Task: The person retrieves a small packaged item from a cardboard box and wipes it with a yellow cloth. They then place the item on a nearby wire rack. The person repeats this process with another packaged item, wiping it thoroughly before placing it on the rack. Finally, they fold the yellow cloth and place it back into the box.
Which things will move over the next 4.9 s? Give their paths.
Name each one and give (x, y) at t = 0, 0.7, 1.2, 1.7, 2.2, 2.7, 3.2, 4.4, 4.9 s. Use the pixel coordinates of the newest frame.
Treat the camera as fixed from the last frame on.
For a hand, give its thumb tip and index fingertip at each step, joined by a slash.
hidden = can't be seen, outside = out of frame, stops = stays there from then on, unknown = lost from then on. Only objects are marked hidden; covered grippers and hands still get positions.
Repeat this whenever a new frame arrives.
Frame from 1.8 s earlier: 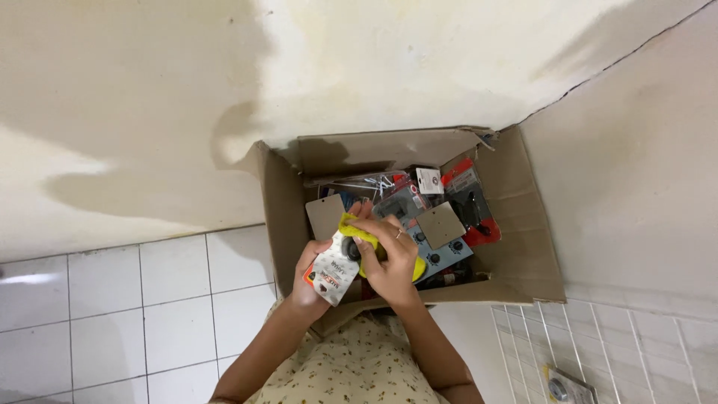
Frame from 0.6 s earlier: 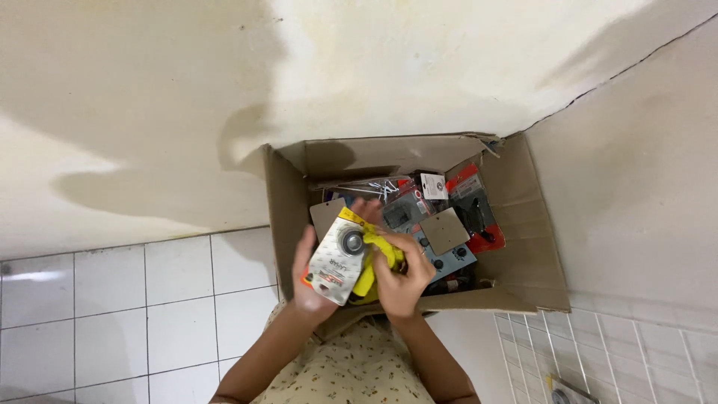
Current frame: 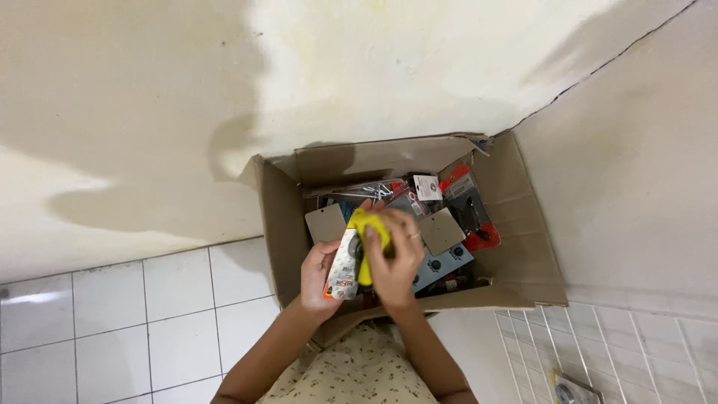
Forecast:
white and yellow bearing package: (347, 259) (346, 265) (343, 243) (281, 277) (377, 351) outside outside outside outside
yellow cloth with black trim: (370, 238) (369, 250) (337, 280) (369, 249) (403, 261) stops
left hand: (338, 238)/(366, 212) (340, 254)/(369, 222) (307, 234)/(345, 194) (251, 274)/(247, 243) (352, 324)/(352, 316) outside outside outside outside
right hand: (374, 226)/(374, 213) (369, 241)/(363, 231) (330, 265)/(329, 253) (366, 258)/(358, 247) (391, 387)/(384, 371) outside outside outside outside

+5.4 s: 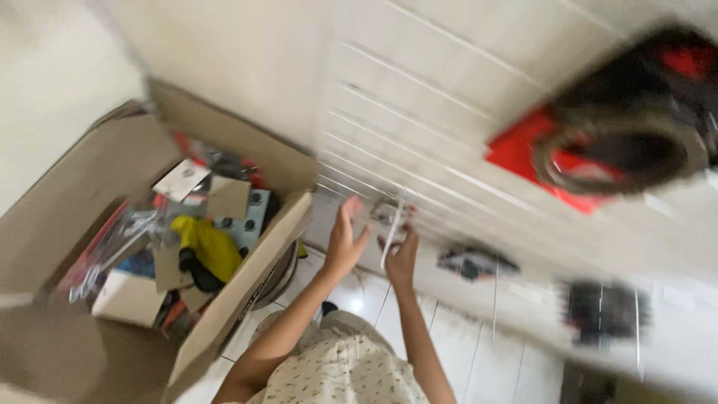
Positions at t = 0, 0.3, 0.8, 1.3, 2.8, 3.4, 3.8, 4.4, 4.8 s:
yellow cloth with black trim: (206, 251) (206, 251) (206, 251) (203, 243) (69, 309) (60, 308) (64, 304) (90, 296) (105, 280)
left hand: (368, 222)/(355, 197) (344, 256)/(331, 241) (135, 379)/(141, 365) (64, 391)/(69, 379) outside outside outside outside (22, 389)/outside
right hand: (381, 238)/(404, 219) (338, 263)/(345, 239) (178, 306)/(172, 312) (197, 236)/(181, 228) (160, 224)/(147, 220) (140, 214)/(114, 208) (124, 194)/(94, 190) (167, 180)/(138, 176) (154, 176)/(138, 177)

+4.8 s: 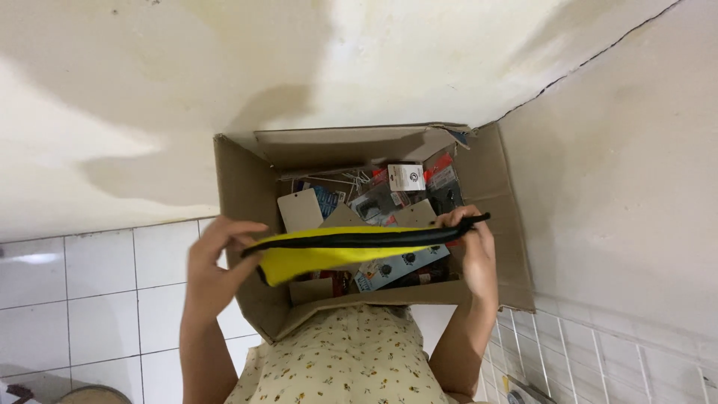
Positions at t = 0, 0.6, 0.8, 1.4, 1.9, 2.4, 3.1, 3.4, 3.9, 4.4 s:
yellow cloth with black trim: (353, 245) (377, 248) (381, 248) (371, 252) (366, 254) (368, 249) (419, 246) (420, 256) (381, 231) (356, 221)
left hand: (256, 252)/(256, 230) (363, 276)/(359, 257) (357, 272)/(355, 252) (355, 269)/(357, 245) (351, 272)/(351, 246) (364, 284)/(358, 263) (346, 272)/(344, 257) (326, 265)/(329, 254) (322, 243)/(322, 237) (349, 253)/(343, 222)
right hand: (459, 234)/(455, 228) (389, 264)/(373, 237) (384, 262)/(376, 234) (389, 258)/(387, 244) (381, 264)/(385, 237) (379, 262)/(379, 247) (504, 216)/(507, 219) (536, 211)/(531, 215) (452, 212)/(452, 223) (375, 239)/(357, 235)

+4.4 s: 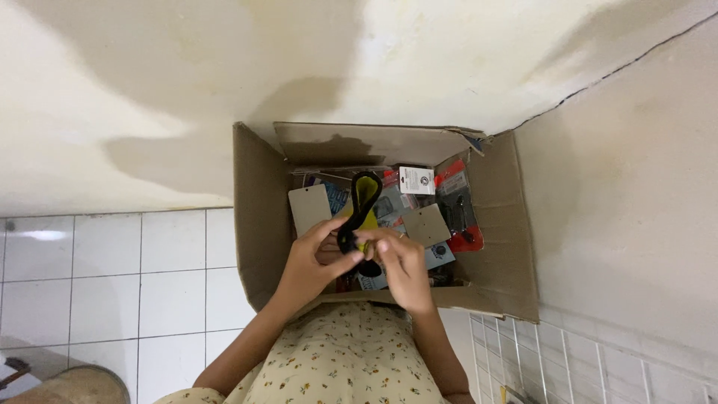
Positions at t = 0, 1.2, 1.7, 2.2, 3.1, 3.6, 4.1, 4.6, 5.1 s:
yellow cloth with black trim: (361, 219) hidden (383, 232) hidden hidden hidden (448, 223) (447, 225) (454, 241)
left hand: (354, 250)/(349, 220) (342, 269)/(347, 241) (322, 237)/(323, 209) (314, 248)/(338, 231) (342, 264)/(348, 249) (323, 236)/(339, 228) (349, 284)/(362, 251) (347, 254)/(347, 241) (305, 252)/(310, 244)
right hand: (380, 236)/(363, 233) (408, 245)/(408, 222) (404, 269)/(402, 226) (436, 248)/(425, 204) (396, 267)/(409, 217) (427, 254)/(396, 226) (397, 241)/(389, 229) (355, 265)/(358, 248) (377, 276)/(379, 256)

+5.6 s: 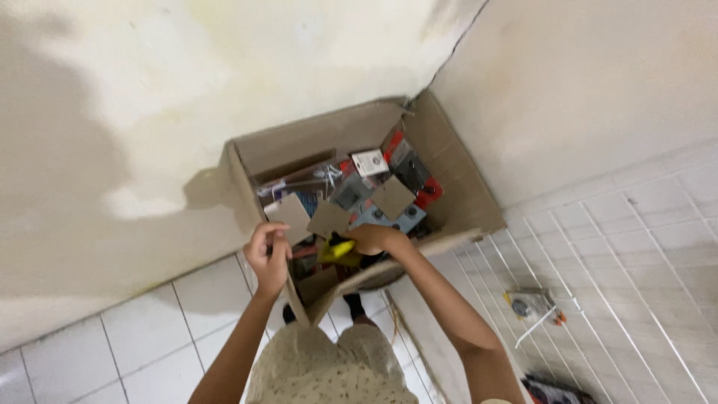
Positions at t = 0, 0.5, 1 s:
yellow cloth with black trim: (340, 251) (321, 217) (321, 217)
left hand: (281, 228)/(287, 228) (289, 223)/(295, 222) (275, 208)/(282, 210)
right hand: (354, 247)/(341, 234) (356, 216)/(345, 197) (383, 191)/(378, 184)

